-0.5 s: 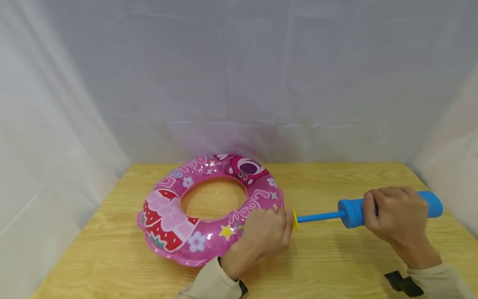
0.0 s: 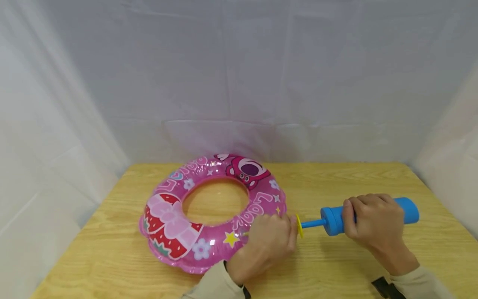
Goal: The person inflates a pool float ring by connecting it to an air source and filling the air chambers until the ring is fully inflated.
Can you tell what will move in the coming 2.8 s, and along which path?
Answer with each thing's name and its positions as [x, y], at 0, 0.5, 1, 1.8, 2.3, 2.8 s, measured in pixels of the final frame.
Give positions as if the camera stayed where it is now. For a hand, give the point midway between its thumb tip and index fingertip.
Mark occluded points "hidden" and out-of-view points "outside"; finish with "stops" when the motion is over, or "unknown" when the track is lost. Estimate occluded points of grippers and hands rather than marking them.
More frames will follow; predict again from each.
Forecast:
blue hand air pump with yellow nozzle: [338, 220] [318, 224] [318, 225] [359, 216] [374, 211] [368, 213]
right hand: [340, 203] [319, 207] [320, 207] [362, 200] [379, 198] [377, 205]

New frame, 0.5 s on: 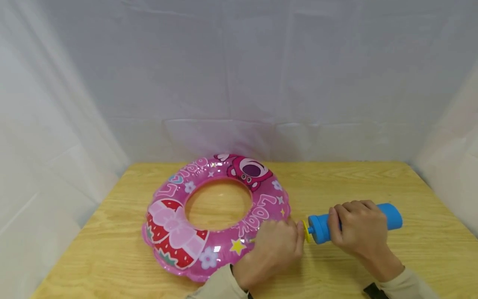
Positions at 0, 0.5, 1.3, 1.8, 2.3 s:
blue hand air pump with yellow nozzle: [325, 228] [325, 228] [365, 218] [380, 213] [374, 216]
right hand: [326, 211] [327, 211] [367, 202] [383, 199] [382, 207]

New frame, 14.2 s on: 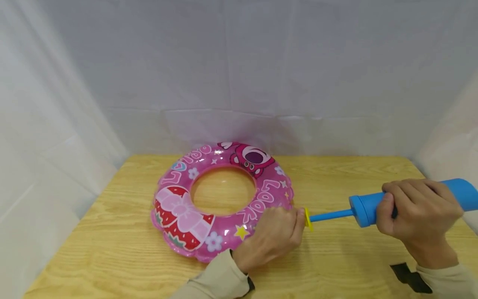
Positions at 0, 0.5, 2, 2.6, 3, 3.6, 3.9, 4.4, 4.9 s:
blue hand air pump with yellow nozzle: [370, 208] [333, 217] [380, 202] [384, 201] [369, 204] [326, 218] [325, 219] [328, 226] [326, 229]
right hand: [381, 190] [339, 197] [383, 183] [389, 186] [378, 193] [333, 202] [323, 200] [301, 222] [299, 223]

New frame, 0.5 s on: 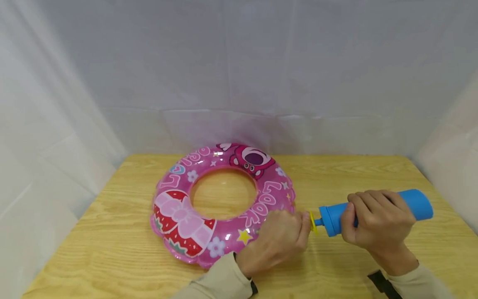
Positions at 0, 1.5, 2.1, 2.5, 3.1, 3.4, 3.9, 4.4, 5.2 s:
blue hand air pump with yellow nozzle: [338, 219] [384, 202] [388, 202] [373, 206] [330, 220] [329, 221] [333, 228] [331, 232] [333, 232]
left hand: [295, 222] [293, 217] [294, 219] [293, 216] [294, 221] [295, 220] [294, 224] [295, 226] [265, 231]
right hand: [344, 199] [386, 183] [392, 186] [382, 193] [337, 204] [327, 201] [305, 225] stops

